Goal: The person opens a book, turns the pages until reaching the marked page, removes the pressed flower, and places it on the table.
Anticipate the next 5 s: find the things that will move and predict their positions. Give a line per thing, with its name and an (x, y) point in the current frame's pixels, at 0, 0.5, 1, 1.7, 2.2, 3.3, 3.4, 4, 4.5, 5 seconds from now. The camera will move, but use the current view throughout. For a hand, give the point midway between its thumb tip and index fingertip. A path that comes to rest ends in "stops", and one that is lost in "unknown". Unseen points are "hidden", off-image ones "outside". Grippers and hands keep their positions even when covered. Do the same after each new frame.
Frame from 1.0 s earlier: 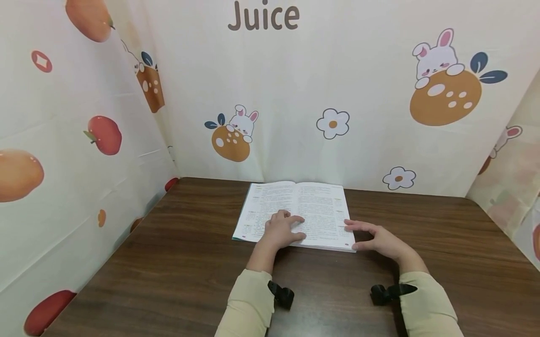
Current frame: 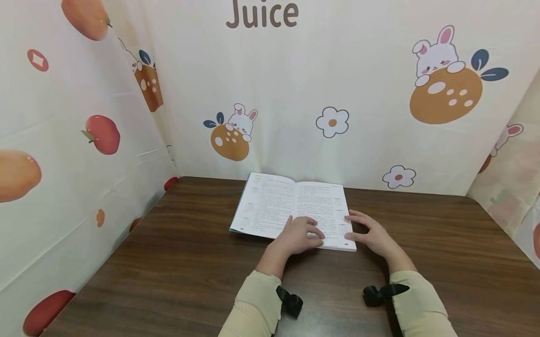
left hand: (322, 243) (327, 247) (324, 237) (292, 204) (261, 196) (239, 230) (239, 231) (285, 215) (296, 224) (299, 225)
right hand: (346, 227) (347, 221) (354, 216) (347, 225) stops

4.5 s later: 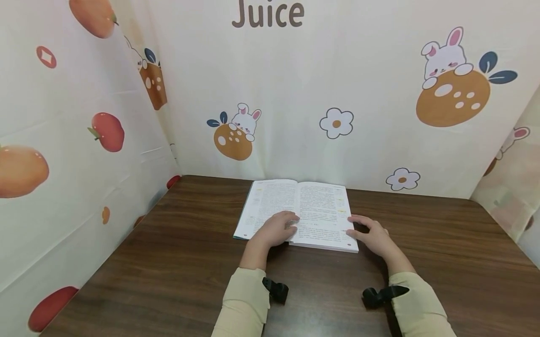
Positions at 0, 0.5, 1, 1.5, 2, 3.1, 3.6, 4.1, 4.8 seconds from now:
left hand: (298, 225) (301, 226) (303, 226) (305, 225) (311, 224) (319, 233) (312, 218) (289, 199) (250, 201)
right hand: (349, 226) (349, 228) (352, 237) (352, 240) (352, 236) (358, 217) (353, 224) unknown

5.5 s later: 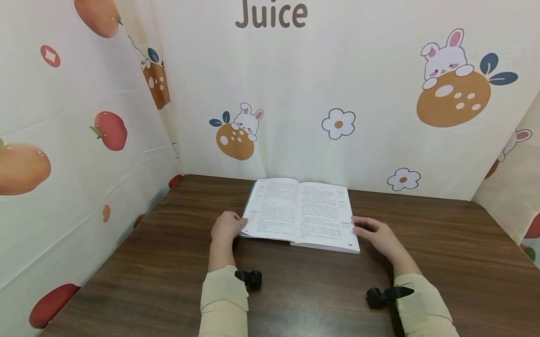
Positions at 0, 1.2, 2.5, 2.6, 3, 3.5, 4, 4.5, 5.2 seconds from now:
left hand: (243, 224) (295, 221) (299, 221) (299, 221) (302, 220) (306, 218) (314, 222) (329, 239) (325, 234)
right hand: (354, 224) (354, 224) (354, 225) (354, 225) (354, 232) (353, 236) (352, 232) (352, 228) (361, 218)

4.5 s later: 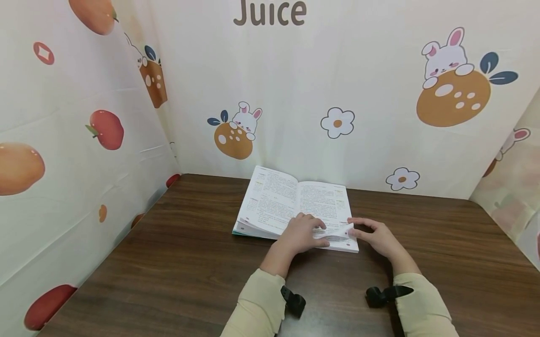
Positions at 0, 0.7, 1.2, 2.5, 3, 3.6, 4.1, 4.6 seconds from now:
left hand: (328, 239) (323, 233) (319, 217) (255, 198) (247, 206) (241, 224) (245, 220) (296, 216)
right hand: (350, 228) (360, 217) (358, 219) stops

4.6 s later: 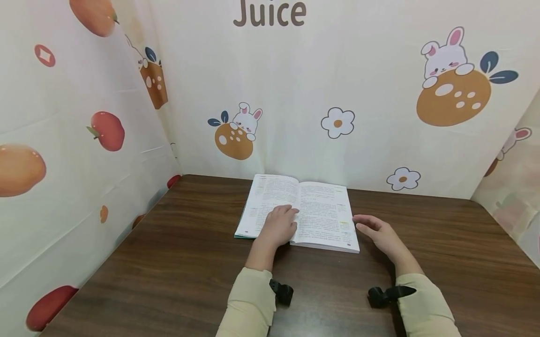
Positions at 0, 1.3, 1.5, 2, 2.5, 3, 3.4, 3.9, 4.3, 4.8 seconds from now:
left hand: (296, 216) (298, 219) (298, 218) (298, 213) (315, 221) (326, 238) (323, 231) (318, 219) (309, 212) (287, 199)
right hand: (358, 222) (355, 223) (352, 228) (349, 237) (349, 230) (351, 224) (359, 215) stops

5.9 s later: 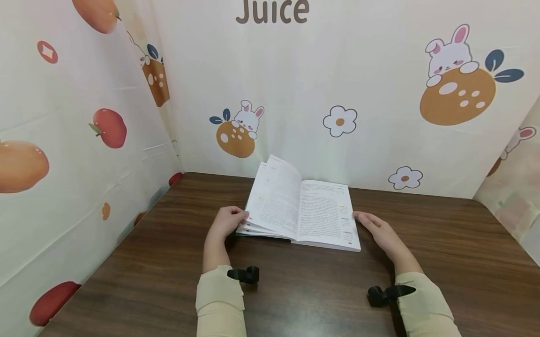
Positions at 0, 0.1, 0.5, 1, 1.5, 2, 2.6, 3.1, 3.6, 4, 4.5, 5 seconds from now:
left hand: (246, 216) (244, 221) (242, 231) (251, 223) (307, 223) (303, 222) (302, 223) (304, 223) (304, 220) (314, 221) (331, 234) (330, 235)

